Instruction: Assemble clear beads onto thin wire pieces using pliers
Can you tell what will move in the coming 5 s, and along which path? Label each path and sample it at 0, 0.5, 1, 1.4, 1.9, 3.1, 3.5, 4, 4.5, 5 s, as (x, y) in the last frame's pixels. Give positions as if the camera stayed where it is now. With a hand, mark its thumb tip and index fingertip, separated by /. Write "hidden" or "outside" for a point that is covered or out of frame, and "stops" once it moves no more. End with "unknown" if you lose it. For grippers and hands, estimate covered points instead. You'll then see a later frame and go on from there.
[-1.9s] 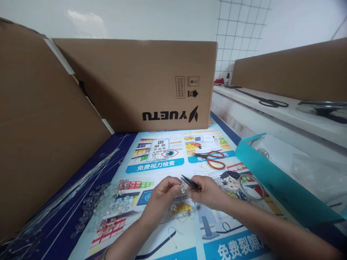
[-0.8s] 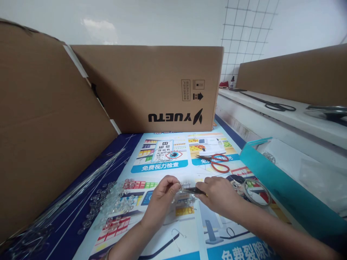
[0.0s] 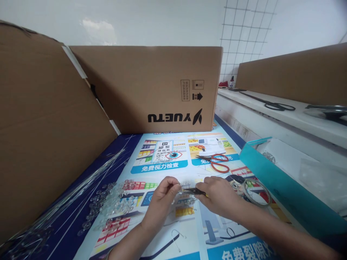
black and yellow needle-nose pliers: (197, 191) (197, 191) (197, 193) (197, 193) (198, 195) (197, 196) (197, 195) (201, 189) (181, 221) (181, 219)
clear bead and wire assembly: (184, 196) (184, 196) (184, 197) (184, 198) (184, 198) (184, 199) (183, 198) (178, 195) (169, 186) (173, 190)
left hand: (179, 185)/(179, 186) (179, 185)/(179, 187) (179, 185)/(179, 188) (180, 186)/(180, 188) (181, 187)/(180, 190) (179, 187)/(179, 189) (180, 186)/(179, 189) (171, 179)/(172, 181) (161, 175)/(162, 176) (165, 176)/(166, 178)
right hand: (198, 194)/(201, 192) (199, 196)/(202, 193) (198, 197)/(202, 194) (198, 198)/(201, 195) (198, 201)/(203, 199) (197, 203)/(202, 204) (197, 204)/(202, 204) (200, 197)/(205, 194) (193, 217)/(191, 217) (197, 221)/(192, 220)

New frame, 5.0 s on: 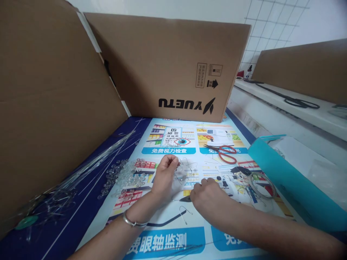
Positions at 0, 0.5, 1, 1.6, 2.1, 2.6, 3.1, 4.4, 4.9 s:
black and yellow needle-nose pliers: (189, 199) (209, 184) (211, 175) (207, 172) (208, 164) (200, 175) (199, 175) (207, 172) (210, 173)
clear bead and wire assembly: (184, 173) (189, 177) (191, 179) (192, 180) (191, 179) (191, 182) (190, 182) (193, 179) (193, 181)
left hand: (177, 159)/(178, 161) (184, 162)/(184, 164) (186, 163)/(188, 168) (191, 166)/(192, 173) (187, 163)/(190, 161) (188, 164)/(191, 166) (189, 163)/(191, 167) (190, 167)/(191, 172) (191, 170)/(191, 173)
right hand: (204, 202)/(199, 200) (210, 188)/(214, 187) (211, 183)/(212, 188) (204, 178)/(212, 181) (204, 169)/(212, 173) (198, 179)/(204, 179) (196, 180)/(203, 179) (207, 176)/(210, 176) (211, 176)/(214, 177)

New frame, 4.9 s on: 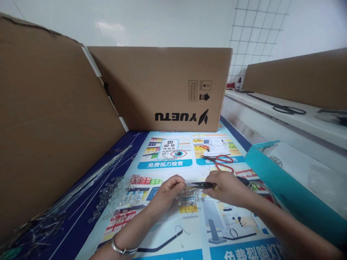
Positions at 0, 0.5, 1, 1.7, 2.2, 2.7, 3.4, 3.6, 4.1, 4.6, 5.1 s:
black and yellow needle-nose pliers: (205, 186) (201, 191) (201, 191) (204, 192) (202, 194) stops
left hand: (185, 184)/(185, 188) (184, 184)/(185, 189) (187, 184)/(187, 189) (189, 187)/(189, 194) (188, 187)/(189, 191) stops
right hand: (206, 190)/(210, 190) (204, 194)/(207, 193) (206, 194)/(208, 194) (216, 193)/(213, 196) (213, 196)/(211, 197) (211, 197)/(208, 197) (210, 196)/(209, 197) (210, 196)/(209, 197) (210, 196)/(207, 197) (212, 199)/(209, 198) (207, 196)/(207, 197)

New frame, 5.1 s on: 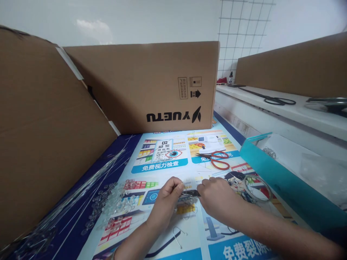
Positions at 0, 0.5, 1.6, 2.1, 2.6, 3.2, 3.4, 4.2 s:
black and yellow needle-nose pliers: (196, 193) (195, 193) (196, 194) (197, 193) (202, 185) (196, 192) (196, 193) (196, 196)
right hand: (203, 194)/(203, 195) (206, 196)/(202, 196) (204, 196)/(204, 196) (207, 196)/(205, 197) (212, 187)/(211, 189) (200, 196)/(203, 195) (200, 197)/(203, 196) (198, 200)/(203, 200)

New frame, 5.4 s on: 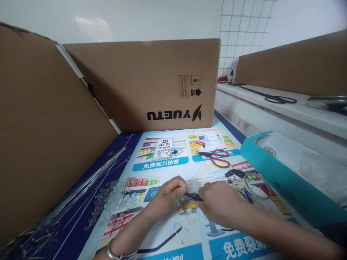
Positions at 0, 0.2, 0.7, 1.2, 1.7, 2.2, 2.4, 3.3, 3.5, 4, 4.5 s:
black and yellow needle-nose pliers: (197, 197) (198, 197) (199, 196) (199, 195) (198, 194) (198, 196) (198, 196) (208, 190) (205, 175) (201, 181) (202, 181)
clear bead and wire assembly: (185, 200) (186, 200) (184, 198) (186, 199) (185, 197) (186, 200) (186, 200) (186, 192) (186, 190) (187, 191) (188, 193)
left hand: (186, 187)/(187, 192) (187, 188)/(187, 194) (184, 183)/(186, 189) (186, 185)/(187, 190) (185, 184)/(186, 190) (187, 186)/(188, 192) (187, 187)/(188, 193) (181, 179)/(182, 185) (178, 177)/(179, 182) (178, 179)/(180, 181) (180, 180)/(182, 183)
right hand: (200, 200)/(206, 201) (199, 201)/(206, 202) (199, 201)/(207, 200) (199, 199)/(207, 198) (198, 199)/(207, 198) (197, 200)/(207, 201) (196, 200)/(207, 201) (207, 193)/(216, 192) (200, 183)/(208, 184) (196, 189)/(197, 191) (198, 188)/(199, 191)

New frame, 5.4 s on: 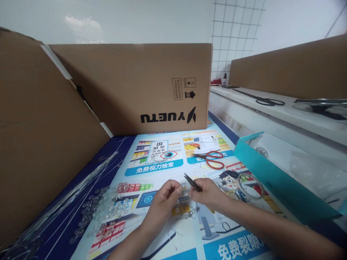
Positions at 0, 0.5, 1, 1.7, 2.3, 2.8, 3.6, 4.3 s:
black and yellow needle-nose pliers: (194, 185) (194, 185) (192, 189) (191, 189) (192, 185) (196, 189) (195, 194) (192, 195)
left hand: (181, 188)/(180, 192) (184, 194)/(188, 195) (178, 189)/(178, 191) (179, 192)/(181, 196) (174, 184)/(175, 188) (172, 184)/(175, 188) (180, 194)/(178, 190) (177, 192)/(179, 192)
right hand: (191, 194)/(194, 196) (191, 195)/(196, 196) (189, 197)/(195, 199) (190, 197)/(195, 200) (189, 192)/(190, 196) (196, 192)/(201, 189) (194, 197)/(202, 198) (192, 199)/(200, 200)

